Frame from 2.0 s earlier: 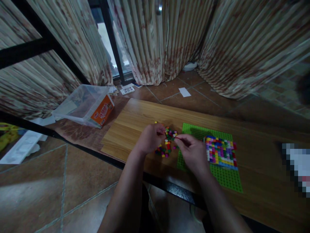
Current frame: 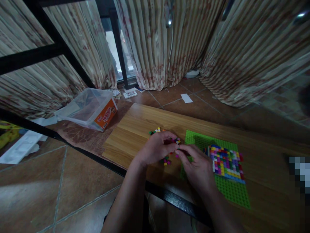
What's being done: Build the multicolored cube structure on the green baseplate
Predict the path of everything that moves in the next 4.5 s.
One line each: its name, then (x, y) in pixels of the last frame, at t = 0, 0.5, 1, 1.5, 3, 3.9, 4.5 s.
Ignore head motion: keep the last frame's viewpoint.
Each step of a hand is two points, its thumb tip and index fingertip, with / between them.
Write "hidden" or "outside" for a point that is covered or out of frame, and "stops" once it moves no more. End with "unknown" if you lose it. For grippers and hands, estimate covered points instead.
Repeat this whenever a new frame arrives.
left hand: (179, 147)/(180, 144) (180, 147)/(178, 139) (164, 146)/(169, 138) (149, 137)/(154, 132) (153, 146)/(151, 140) (178, 145)/(175, 144) (180, 142)/(177, 145)

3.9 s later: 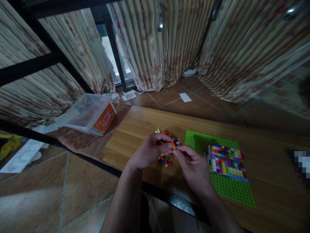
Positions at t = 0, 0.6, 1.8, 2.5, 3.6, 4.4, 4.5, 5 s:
left hand: (177, 147)/(175, 145) (180, 144)/(176, 146) (158, 142)/(156, 144) (149, 148)/(150, 150) (150, 138)/(153, 143) (150, 138)/(153, 143) (151, 138)/(154, 142) (159, 135)/(159, 143)
right hand: (175, 151)/(172, 153) (179, 148)/(175, 152) (179, 147)/(178, 148) (176, 152)/(173, 149) (170, 141)/(168, 143) (164, 135)/(165, 135) (163, 134)/(165, 134) (156, 137)/(160, 133)

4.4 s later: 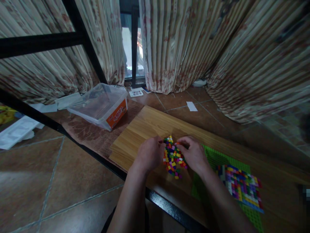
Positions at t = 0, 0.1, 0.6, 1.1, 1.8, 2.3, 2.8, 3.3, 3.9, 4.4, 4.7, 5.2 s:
left hand: (164, 144)/(166, 150) (165, 144)/(167, 149) (181, 146)/(176, 153) (160, 155)/(158, 158) (161, 155)/(162, 155) (164, 148)/(163, 155) (181, 145)/(179, 156) (181, 142)/(181, 154) (175, 146)/(173, 149) (173, 147)/(175, 149) (166, 140)/(170, 143) (168, 141)/(171, 145)
right hand: (177, 143)/(177, 143) (178, 142)/(178, 143) (178, 147)/(180, 142) (180, 140)/(176, 139) (175, 148)/(173, 148) (176, 149)/(173, 150) (184, 147)/(180, 151) (185, 145)/(181, 147) (188, 149)/(183, 147) (183, 150)/(175, 150) (182, 154)/(176, 152) (183, 155)/(181, 155)

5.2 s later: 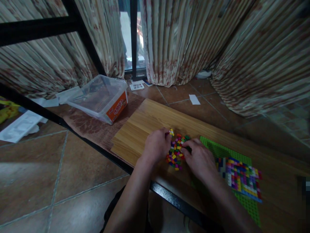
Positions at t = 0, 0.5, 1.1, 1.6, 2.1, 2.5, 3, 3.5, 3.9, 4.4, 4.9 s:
small green brick: hidden hidden hidden (204, 151) (234, 164) (245, 170) (249, 172) hidden hidden hidden hidden
tiny yellow brick: hidden hidden hidden hidden hidden hidden hidden (240, 171) (179, 132) (165, 125) (167, 126)
left hand: (169, 134)/(171, 138) (169, 135)/(171, 138) (190, 145)/(190, 150) (207, 154)/(200, 151) (244, 169)/(228, 166) (254, 176)/(236, 169) (259, 178)/(250, 175) (259, 181)/(237, 169) (183, 130)/(180, 128) (166, 124)/(165, 122) (168, 126)/(167, 124)
right hand: (183, 148)/(182, 148) (181, 148)/(179, 146) (189, 149)/(190, 146) (204, 156)/(200, 155) (239, 170)/(234, 171) (252, 174)/(241, 175) (263, 176)/(247, 171) (249, 172)/(237, 175) (205, 160)/(201, 155) (191, 143)/(187, 139) (184, 146)/(181, 141)

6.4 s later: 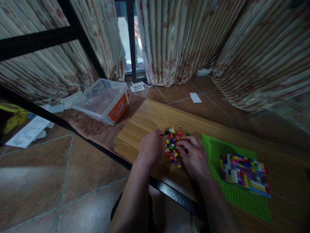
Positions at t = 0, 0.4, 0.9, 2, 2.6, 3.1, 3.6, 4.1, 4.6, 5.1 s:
left hand: (165, 138)/(168, 142) (183, 143)/(190, 144) (178, 141)/(185, 142) (169, 136)/(170, 135) (172, 135)/(170, 136) (173, 139)/(173, 139) (172, 138)/(175, 137) (173, 140)/(175, 141) (182, 141)/(186, 144) (174, 141)/(176, 143)
right hand: (178, 145)/(174, 146) (188, 139)/(186, 139) (184, 142)/(180, 139) (186, 145)/(181, 143) (187, 145)/(181, 143) (188, 145)/(181, 144) (189, 144)/(183, 143) (191, 144)/(185, 143) (190, 144)/(184, 141) (184, 145)/(181, 145)

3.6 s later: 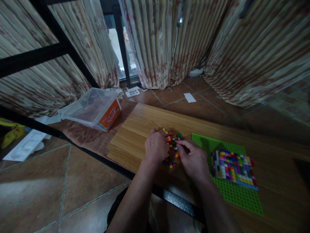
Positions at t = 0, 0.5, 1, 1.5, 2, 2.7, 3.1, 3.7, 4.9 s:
left hand: (163, 140)/(167, 138) (165, 142)/(167, 142) (173, 142)/(177, 145) (165, 142)/(168, 144) (167, 145)/(172, 140) (167, 145)/(170, 144) (167, 145)/(169, 148) (167, 144)/(172, 148) (168, 140)/(173, 142)

